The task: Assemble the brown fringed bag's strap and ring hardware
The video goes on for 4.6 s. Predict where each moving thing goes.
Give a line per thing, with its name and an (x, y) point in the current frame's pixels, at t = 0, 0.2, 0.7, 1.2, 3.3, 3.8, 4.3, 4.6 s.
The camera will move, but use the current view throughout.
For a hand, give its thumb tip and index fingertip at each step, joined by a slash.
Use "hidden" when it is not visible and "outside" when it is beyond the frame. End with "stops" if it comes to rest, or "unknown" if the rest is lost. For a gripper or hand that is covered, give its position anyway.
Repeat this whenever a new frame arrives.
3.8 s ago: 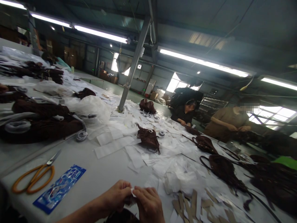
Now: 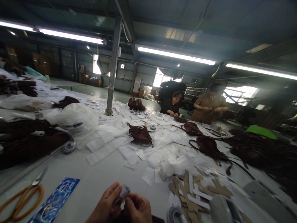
small coiled strap wrapped in white: (122, 194) (122, 197) (122, 199) (124, 189) (122, 187) stops
brown fringed bag: (122, 218) (122, 218) (122, 218) (122, 218) hidden outside outside outside
left hand: (123, 185)/(119, 192) (123, 186)/(119, 192) (127, 185)/(126, 191) (129, 189)/(130, 183) unknown
right hand: (126, 196)/(122, 198) (124, 193)/(131, 189) (129, 190)/(126, 183) (128, 189)/(125, 187) unknown

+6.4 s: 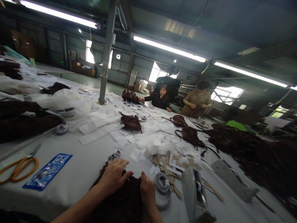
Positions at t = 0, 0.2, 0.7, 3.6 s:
brown fringed bag: (123, 198) (120, 202) (118, 200) (117, 195)
left hand: (131, 175)/(129, 171) (136, 188)/(132, 186) (114, 188)/(111, 194) (125, 187)/(121, 201)
right hand: (143, 172)/(138, 180) (142, 175)/(139, 181) (137, 182)/(133, 187) (120, 183)/(119, 192)

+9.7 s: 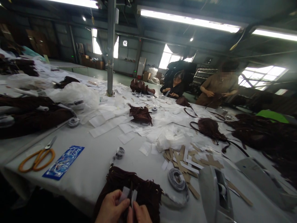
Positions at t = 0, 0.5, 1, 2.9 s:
white wrapping paper strip: (128, 198) (127, 200) (124, 204) (123, 198)
left hand: (131, 197)/(128, 202) (129, 195)/(127, 204) (127, 199)/(128, 200) (124, 195)/(125, 201)

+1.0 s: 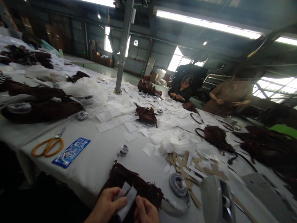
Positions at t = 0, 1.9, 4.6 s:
white wrapping paper strip: (126, 201) (124, 195) (123, 200)
right hand: (137, 195)/(131, 203) (129, 186)/(128, 192) (128, 194)/(127, 204)

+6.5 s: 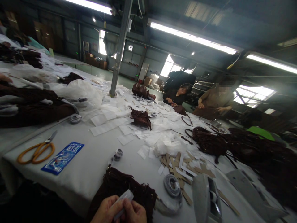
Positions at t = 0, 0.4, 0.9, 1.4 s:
left hand: (126, 196)/(122, 210) (118, 201)/(117, 193) (114, 204)/(117, 196) (111, 209)/(117, 203)
right hand: (126, 198)/(122, 211) (126, 193)/(119, 201) (119, 199)/(115, 203) (121, 195)/(116, 211)

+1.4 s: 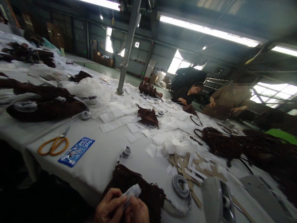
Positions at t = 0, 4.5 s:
white wrapping paper strip: (131, 194) (137, 205)
right hand: (132, 193)/(126, 207) (162, 194)/(159, 197)

